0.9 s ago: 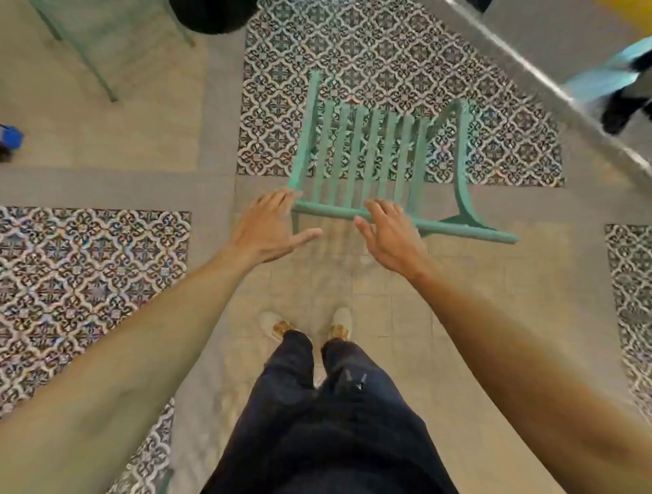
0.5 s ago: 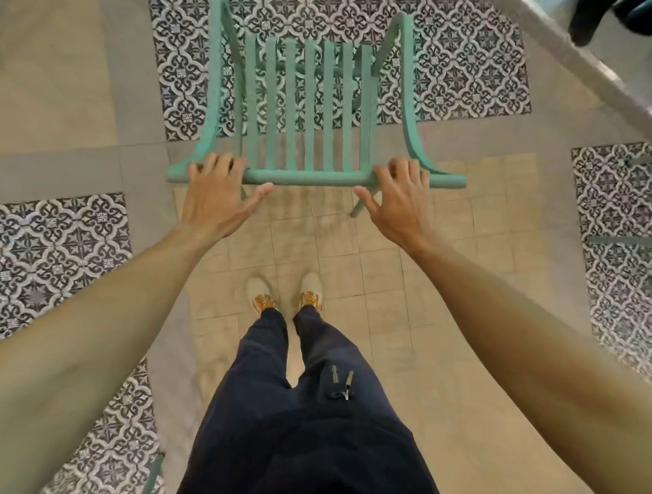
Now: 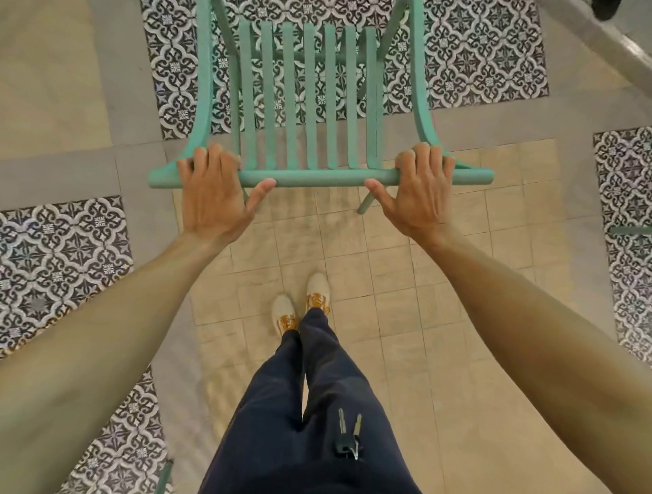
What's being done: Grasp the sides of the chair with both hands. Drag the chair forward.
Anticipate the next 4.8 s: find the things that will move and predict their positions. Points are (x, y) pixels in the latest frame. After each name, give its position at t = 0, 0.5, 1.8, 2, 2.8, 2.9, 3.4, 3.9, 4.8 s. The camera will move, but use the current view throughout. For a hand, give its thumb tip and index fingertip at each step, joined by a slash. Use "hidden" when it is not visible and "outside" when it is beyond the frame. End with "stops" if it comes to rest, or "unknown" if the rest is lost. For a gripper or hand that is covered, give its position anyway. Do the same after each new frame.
green slatted metal armchair: (311, 107) (316, 111) outside outside outside outside outside outside outside
left hand: (266, 174)/(230, 171) (269, 167)/(233, 171) (365, 55)/(346, 82) (375, 27)/(356, 57) outside outside outside outside outside
right hand: (371, 171)/(406, 170) (373, 172)/(409, 170) outside outside outside outside outside outside outside

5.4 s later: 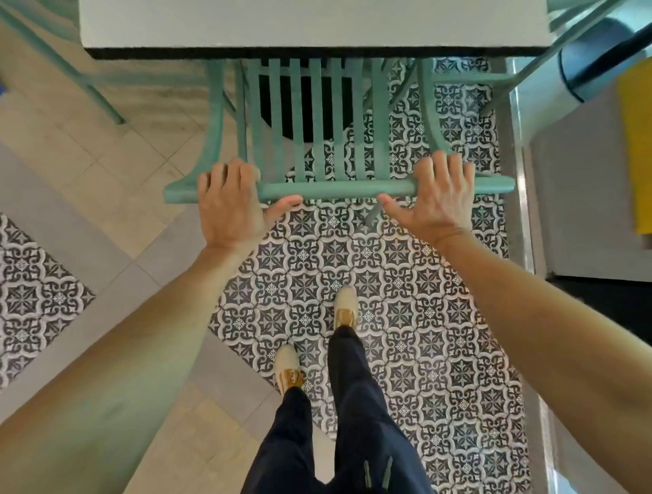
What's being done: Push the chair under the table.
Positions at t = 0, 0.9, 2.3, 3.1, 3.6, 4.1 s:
green slatted metal armchair: (318, 127) (333, 128) (317, 141) (320, 143) (317, 141) (317, 139)
left hand: (296, 195)/(248, 189) (297, 192)/(249, 187) (274, 216)/(227, 213) (291, 219)/(244, 215) (284, 216)/(236, 211) (285, 217)/(237, 209)
right hand: (384, 189)/(424, 182) (389, 189)/(426, 184) (365, 215)/(407, 208) (378, 213)/(421, 205) (372, 211)/(414, 205) (374, 211)/(415, 202)

